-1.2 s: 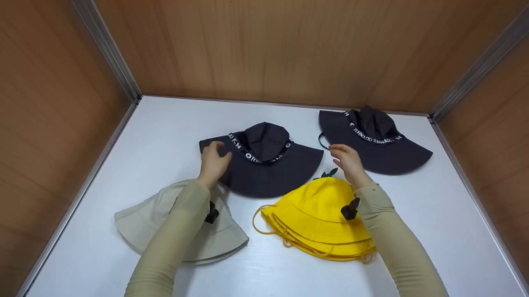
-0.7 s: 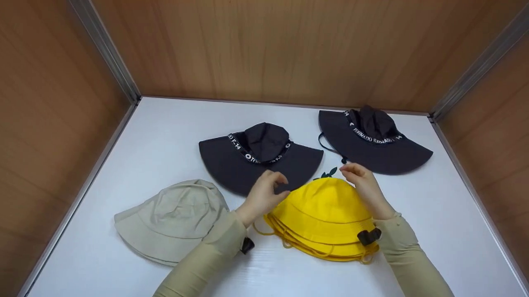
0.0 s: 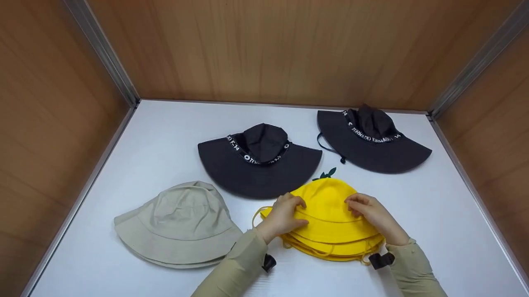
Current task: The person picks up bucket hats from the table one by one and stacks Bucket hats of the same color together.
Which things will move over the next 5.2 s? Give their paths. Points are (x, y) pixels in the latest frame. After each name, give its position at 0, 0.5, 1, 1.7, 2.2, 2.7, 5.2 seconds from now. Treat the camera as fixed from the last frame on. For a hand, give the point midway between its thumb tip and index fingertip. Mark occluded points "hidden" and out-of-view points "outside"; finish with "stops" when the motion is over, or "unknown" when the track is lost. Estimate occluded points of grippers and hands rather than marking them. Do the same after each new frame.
black bucket hat with white lettered band: (373, 140) (373, 140) (373, 140) (373, 140) (369, 135) (367, 131) hidden
right hand: (343, 202) (362, 182) (394, 164) (395, 169) (387, 163) (380, 160) unknown

